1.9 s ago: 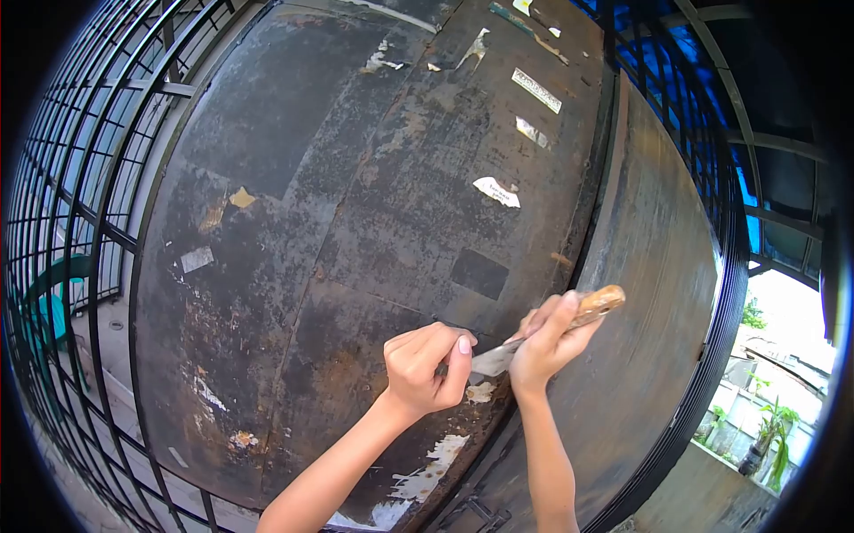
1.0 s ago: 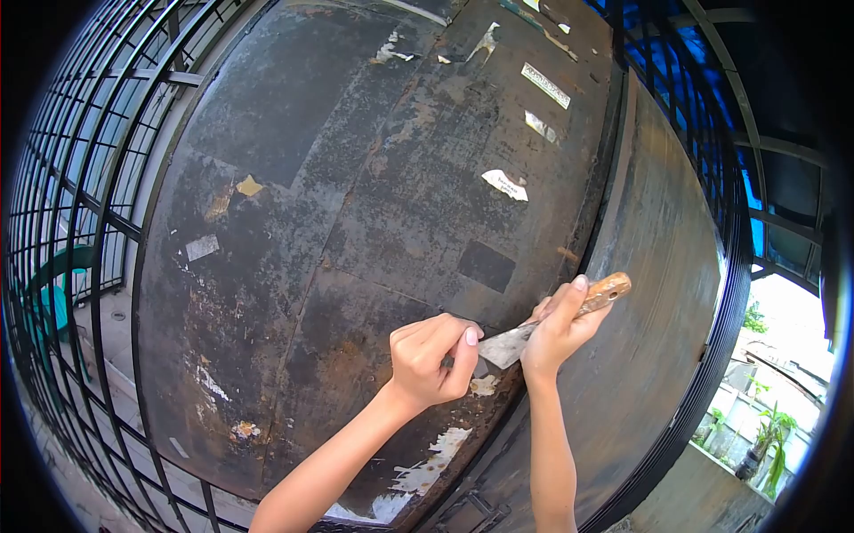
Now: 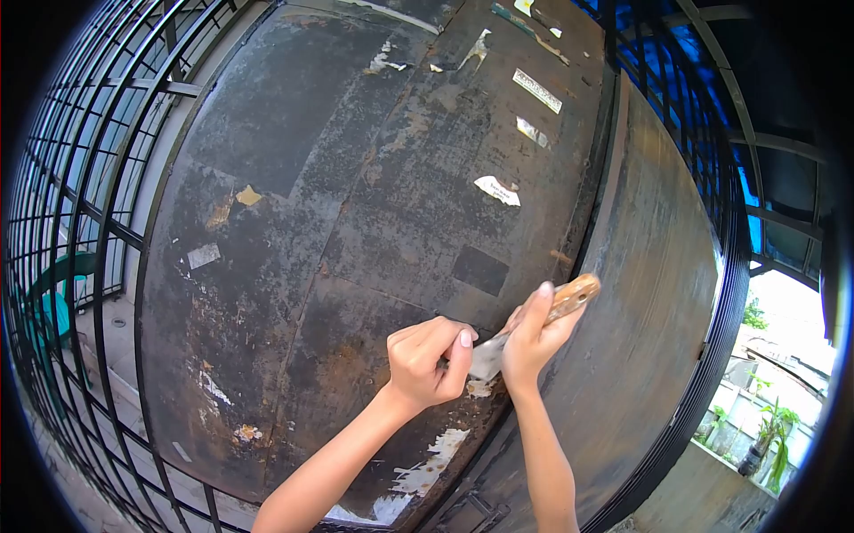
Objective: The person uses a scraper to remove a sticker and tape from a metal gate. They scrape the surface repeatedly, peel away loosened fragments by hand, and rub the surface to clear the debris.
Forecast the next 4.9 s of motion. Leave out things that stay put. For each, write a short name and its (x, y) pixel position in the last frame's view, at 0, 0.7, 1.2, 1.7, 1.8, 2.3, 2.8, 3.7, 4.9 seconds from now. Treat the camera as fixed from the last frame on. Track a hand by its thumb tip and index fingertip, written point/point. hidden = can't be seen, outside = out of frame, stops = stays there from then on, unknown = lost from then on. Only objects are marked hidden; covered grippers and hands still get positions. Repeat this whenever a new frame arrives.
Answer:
right hand: (535, 290)/(562, 273) (551, 288)/(580, 275) (546, 286)/(576, 271) (548, 289)/(575, 275) (558, 286)/(576, 277) (546, 292)/(568, 282) (547, 292)/(572, 281) (539, 301)/(572, 286) (539, 299)/(571, 283)

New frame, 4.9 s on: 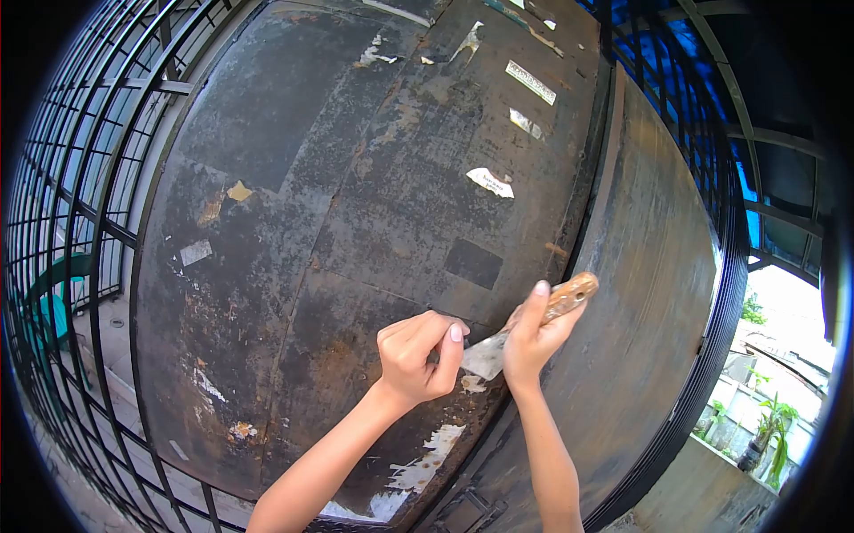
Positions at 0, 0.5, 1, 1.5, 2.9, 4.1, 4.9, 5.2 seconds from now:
wooden-handled metal scraper: (523, 322) (521, 328) (518, 320) (530, 319) (526, 325) (512, 348) (530, 337) (518, 343)
right hand: (533, 292)/(567, 275) (536, 292)/(569, 278) (528, 283)/(557, 266) (544, 283)/(568, 272) (527, 293)/(559, 276) (534, 311)/(576, 295) (532, 308)/(567, 294) (533, 307)/(567, 291)

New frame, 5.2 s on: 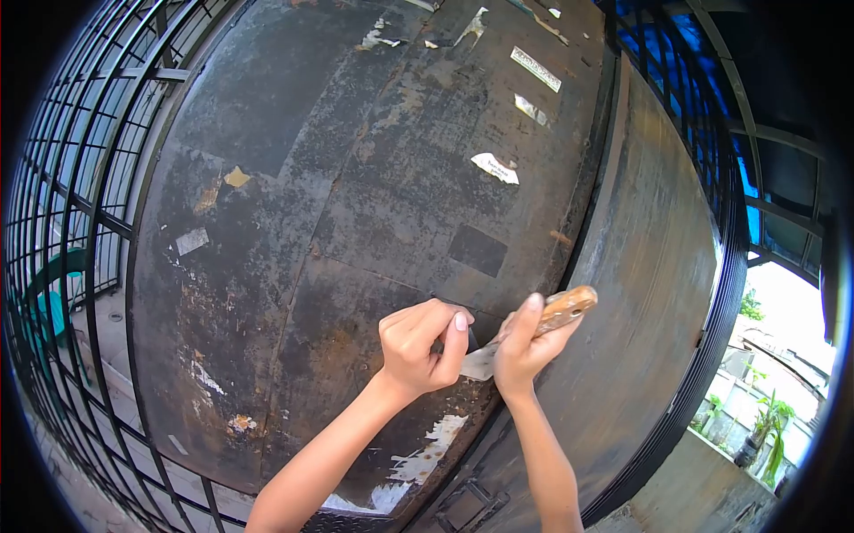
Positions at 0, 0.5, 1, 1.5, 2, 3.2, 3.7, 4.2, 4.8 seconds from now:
wooden-handled metal scraper: (523, 332) (518, 330) (524, 323) (538, 320) (531, 326) (510, 326) (560, 487) outside outside
left hand: (456, 311)/(461, 320) (453, 312)/(462, 321) (456, 312)/(461, 321) (456, 311)/(462, 321) (454, 311)/(462, 322) (450, 308)/(457, 318) (474, 362)/(486, 316) (462, 442)/(480, 389) (446, 455)/(477, 413)
right hand: (539, 296)/(573, 280) (541, 291)/(579, 277) (541, 290)/(569, 276) (544, 284)/(575, 271) (535, 293)/(567, 277) (526, 291)/(556, 274) (542, 521)/(587, 498) outside outside

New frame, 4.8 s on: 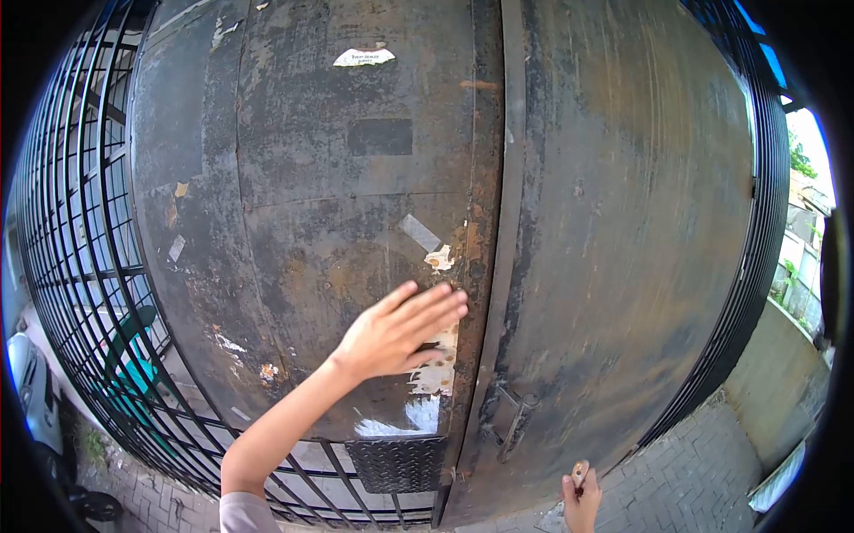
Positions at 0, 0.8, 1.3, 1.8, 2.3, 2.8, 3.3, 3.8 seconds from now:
wooden-handled metal scraper: (576, 482) (550, 493) (447, 358) (423, 357) (434, 343) stops
left hand: (445, 359)/(463, 306) (434, 301)/(435, 240) (390, 245)/(405, 214) (387, 250)/(400, 220) (396, 319)/(397, 309) (425, 294)/(408, 332) (420, 291)/(415, 317) (420, 287)/(416, 301)
right hand: (567, 480)/(576, 480) (580, 497)/(572, 495) (460, 395)/(458, 387) (417, 372)/(407, 360) (434, 355)/(420, 358) (451, 319)/(425, 356) (440, 314)/(430, 352) (439, 308)/(428, 318)

